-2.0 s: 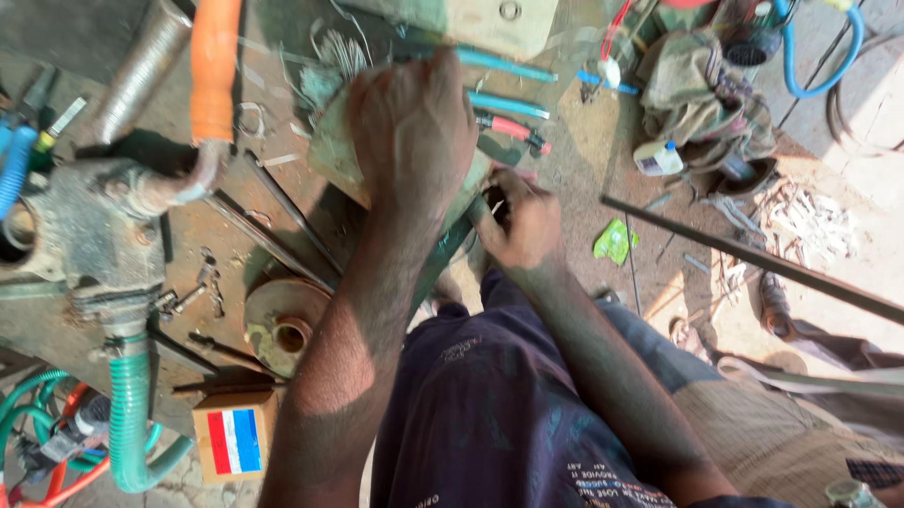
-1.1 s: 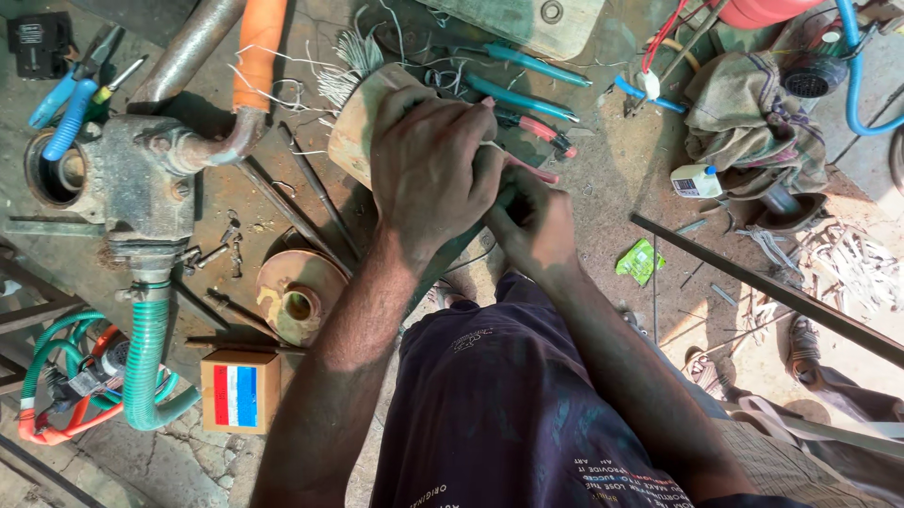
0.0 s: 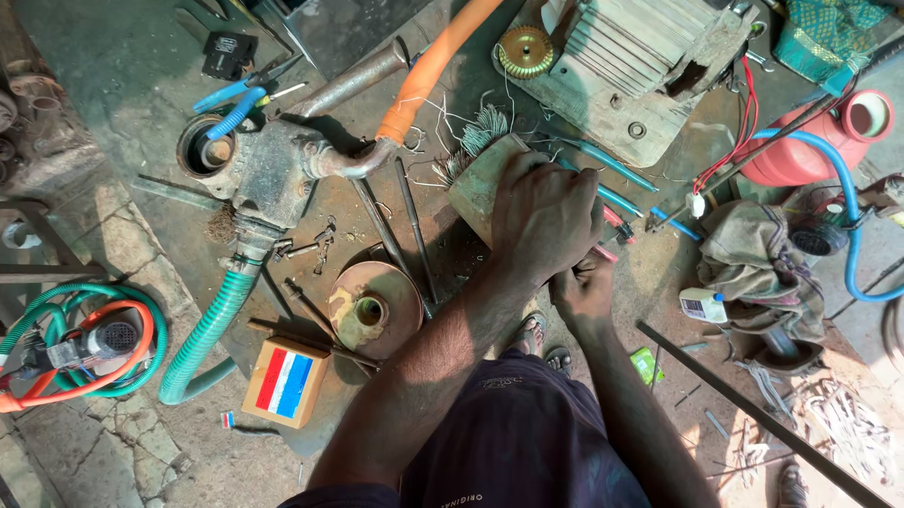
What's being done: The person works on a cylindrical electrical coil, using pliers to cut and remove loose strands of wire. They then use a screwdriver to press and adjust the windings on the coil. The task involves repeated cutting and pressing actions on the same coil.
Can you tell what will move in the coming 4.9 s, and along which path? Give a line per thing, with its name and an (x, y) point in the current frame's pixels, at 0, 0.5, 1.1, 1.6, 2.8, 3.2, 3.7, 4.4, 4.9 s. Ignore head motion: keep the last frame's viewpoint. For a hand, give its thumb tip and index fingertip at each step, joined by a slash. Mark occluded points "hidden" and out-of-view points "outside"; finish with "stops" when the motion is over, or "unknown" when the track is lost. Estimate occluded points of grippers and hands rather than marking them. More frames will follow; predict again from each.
cylindrical motor coil with white windings: (490, 183) (489, 182) (492, 183) (504, 174) (485, 226) (500, 190) (504, 175) (520, 158) (522, 147)
green-handled screwdriver: hidden hidden hidden hidden outside (726, 236) (680, 274) (722, 249) (711, 229)
left hand: (593, 197)/(585, 177) (591, 196)/(582, 192) (591, 198)/(581, 191) (588, 194)/(588, 178) (518, 284)/(535, 227) (535, 234)/(557, 198) (513, 189)/(536, 143) (546, 142)/(577, 135) (556, 146)/(582, 127)
right hand: (548, 236)/(543, 265) (555, 245)/(570, 219) (557, 240)/(575, 227) (803, 89)/(794, 82) outside (740, 250)/(737, 230) (701, 300)/(688, 265) (739, 273)/(737, 239) (735, 259)/(730, 223)

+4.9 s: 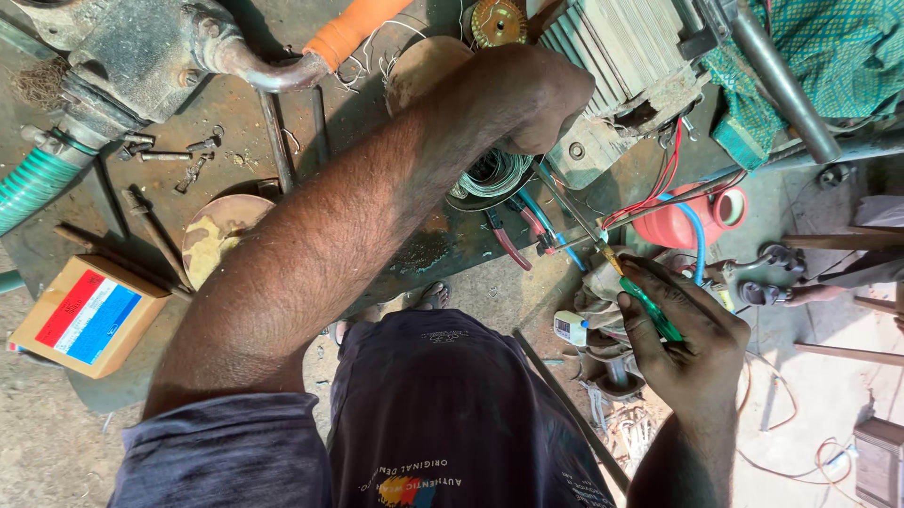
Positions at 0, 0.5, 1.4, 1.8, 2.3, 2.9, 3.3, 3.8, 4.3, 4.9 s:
cylindrical motor coil with white windings: (466, 127) (471, 124) (464, 138) (463, 133) (448, 141) (445, 126) (432, 139) (424, 142) (443, 177) (443, 177)
green-handled screwdriver: (616, 265) (598, 257) (591, 232) (583, 180) (560, 180) (527, 258) (547, 283) (658, 202) (661, 216) (668, 147)
left hand: (500, 138)/(530, 128) (498, 145)/(528, 123) (517, 124)/(533, 120) (497, 115)/(534, 118) (472, 132)/(514, 149) (511, 168)/(529, 164) (471, 174)/(501, 171) (460, 200)/(503, 193) (621, 346)/(638, 310) (723, 442)/(736, 399)
right hand: (627, 299)/(634, 264) (623, 306)/(620, 263) (603, 263)/(605, 227) (580, 182)/(585, 160) (550, 179)/(567, 150) (531, 308)/(530, 258) (577, 346)/(563, 286) (649, 230)/(671, 204) (646, 221)/(673, 194) (647, 151)/(674, 126)

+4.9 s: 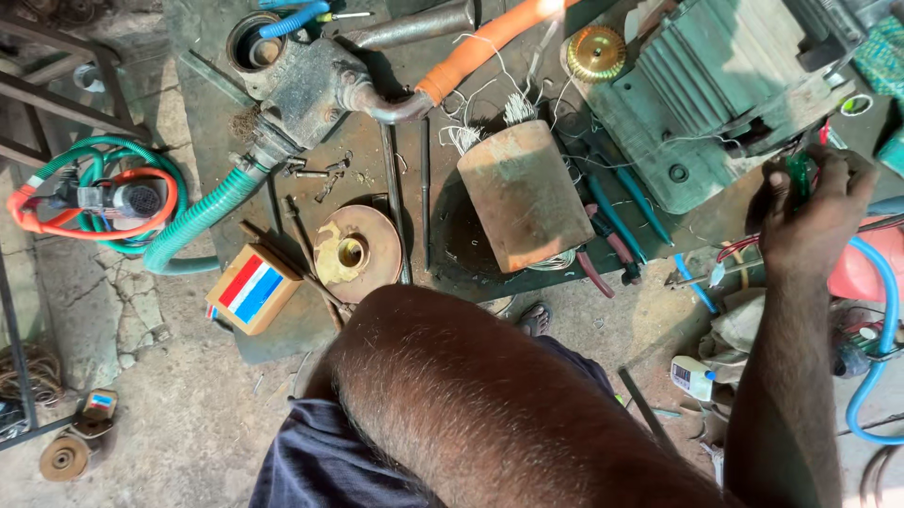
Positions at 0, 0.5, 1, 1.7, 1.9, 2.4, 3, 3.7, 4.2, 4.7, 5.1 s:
cylindrical motor coil with white windings: (524, 195) (524, 195) (515, 175) (504, 165) (502, 162) (501, 165) (503, 163) (506, 190) (483, 200) stops
green-handled screwdriver: (801, 169) (832, 181) stops
left hand: (787, 497)/(813, 453) (761, 397)/(766, 358) (616, 235)/(619, 220) (585, 228)/(592, 217) (581, 220)/(597, 212) (578, 219)/(596, 210) (580, 213)/(596, 206) (556, 283)/(574, 206) (506, 296)/(529, 204) (519, 280)/(550, 204) (524, 278)/(543, 203)
right hand: (773, 174)/(810, 145) (779, 214)/(812, 197) (563, 278)/(575, 264) (521, 263)/(545, 242) (516, 269)/(543, 243) (526, 269)/(539, 258) (524, 277)/(537, 257) (542, 316)/(540, 284) (551, 321)/(547, 296) (538, 322)/(537, 280) (522, 301)/(520, 258)

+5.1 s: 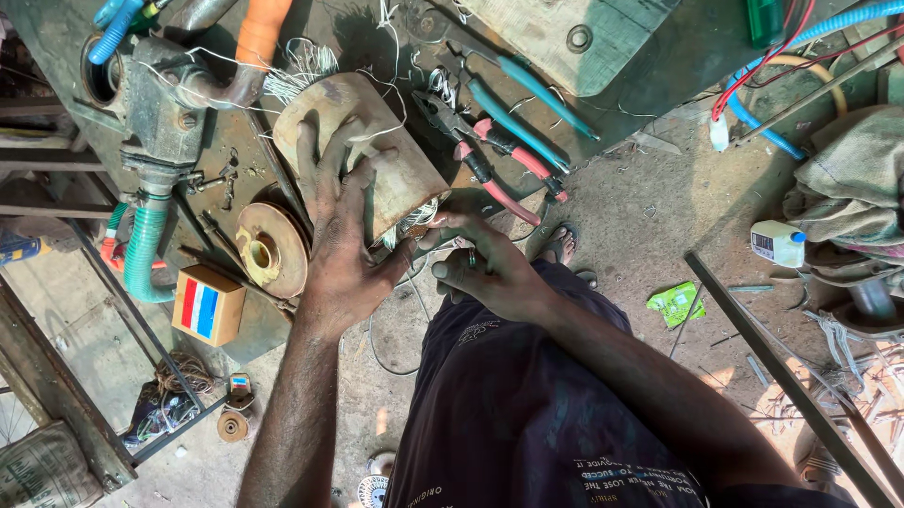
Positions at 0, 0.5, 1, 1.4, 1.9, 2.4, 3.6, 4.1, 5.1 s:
cylindrical motor coil with white windings: (360, 158) (357, 162) (363, 151) (362, 147) (370, 108) (378, 78) (355, 91) (318, 108) (291, 118)
green-handled screwdriver: (764, 20) (764, 20) (764, 20) (746, 26) (790, 45) (528, 242) (414, 215) (314, 267) (333, 230)
left hand: (421, 235)/(391, 151) (411, 241)/(391, 158) (435, 255)/(402, 157) (420, 223)/(408, 161) (372, 91)/(372, 31) (400, 37)/outside (372, 51)/(375, 1) (318, 76)/(338, 30) (293, 111)/(299, 50)
right hand: (423, 261)/(413, 213) (437, 249)/(437, 224) (461, 245)/(471, 213) (736, 54)/(785, 5) (819, 71)/(809, 72) (642, 208)/(659, 170) (586, 216)/(590, 178) (521, 240)/(524, 190) (505, 218)/(501, 183)

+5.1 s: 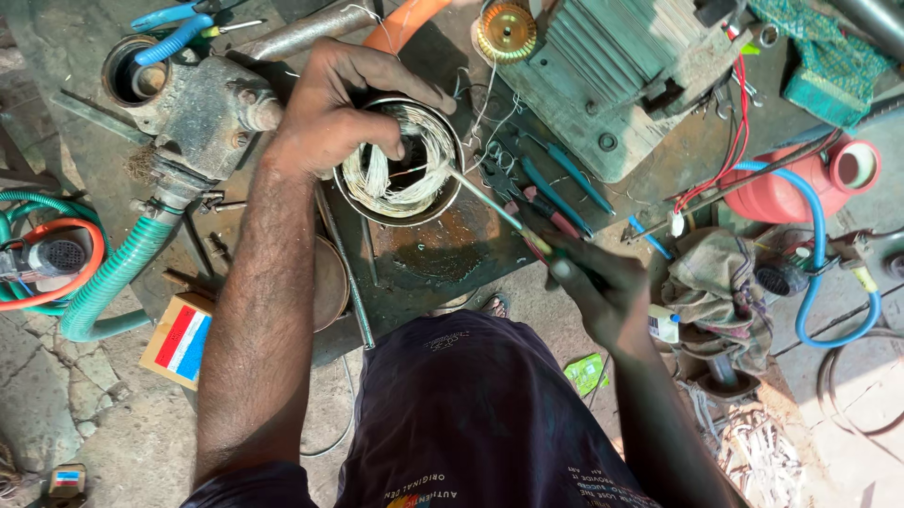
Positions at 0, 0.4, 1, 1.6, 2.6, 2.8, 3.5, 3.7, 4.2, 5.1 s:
cylindrical motor coil with white windings: (400, 155) (404, 154) (405, 154) (409, 151) (418, 158) (419, 158) (426, 154) (425, 153) (416, 160) (441, 172)
green-handled screwdriver: (537, 243) (590, 260) (546, 264) (530, 246) (488, 266) (488, 266) (529, 264) (537, 283) (545, 289) (573, 279)
left hand: (398, 150)/(434, 103) (402, 147)/(441, 99) (406, 139)/(441, 98) (401, 133)/(437, 91) (412, 141)/(438, 95) (412, 142)/(440, 100) (427, 136)/(456, 96) (423, 137)/(453, 98) (410, 146)/(436, 109) (451, 157)/(476, 125)
right hand: (558, 265)/(552, 237) (599, 289)/(609, 253) (562, 296)/(564, 253) (549, 262)/(549, 242) (486, 291)/(492, 269) (482, 288)/(499, 264) (521, 289)/(538, 270) (536, 309)/(547, 280) (553, 318)/(558, 277) (577, 300)/(577, 262)

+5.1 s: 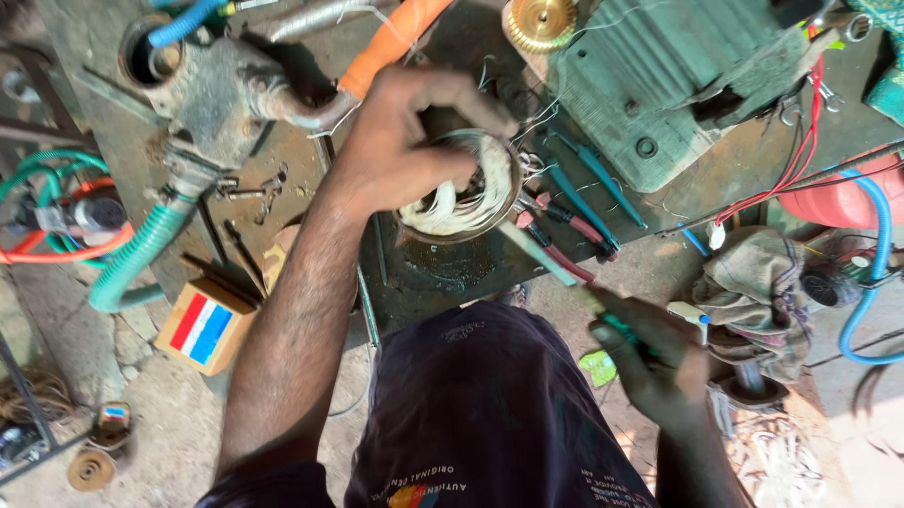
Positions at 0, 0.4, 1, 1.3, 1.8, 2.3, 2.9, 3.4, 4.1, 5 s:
cylindrical motor coil with white windings: (455, 181) (463, 156) (467, 157) (468, 154) (460, 162) (437, 179) (414, 168) (419, 165) (429, 158) (432, 156)
green-handled screwdriver: (590, 299) (642, 255) (640, 245) (626, 253) (607, 271) (594, 292) (547, 300) (526, 287) (473, 288) (525, 260)
left hand: (467, 163)/(495, 132) (496, 131)/(511, 105) (519, 112)/(514, 97) (519, 110)/(515, 100) (513, 128)/(514, 112) (439, 150)/(462, 122) (399, 181)/(407, 149) (399, 167)/(407, 133) (401, 154)/(419, 118) (414, 148)/(433, 117)
right hand: (593, 322)/(597, 281) (646, 284)/(659, 240) (680, 301)/(667, 265) (661, 307)/(642, 260) (638, 354)/(615, 273) (613, 347)/(617, 309) (568, 349)/(563, 304) (532, 315)/(538, 280) (482, 315)/(463, 312) (530, 296)/(538, 248)

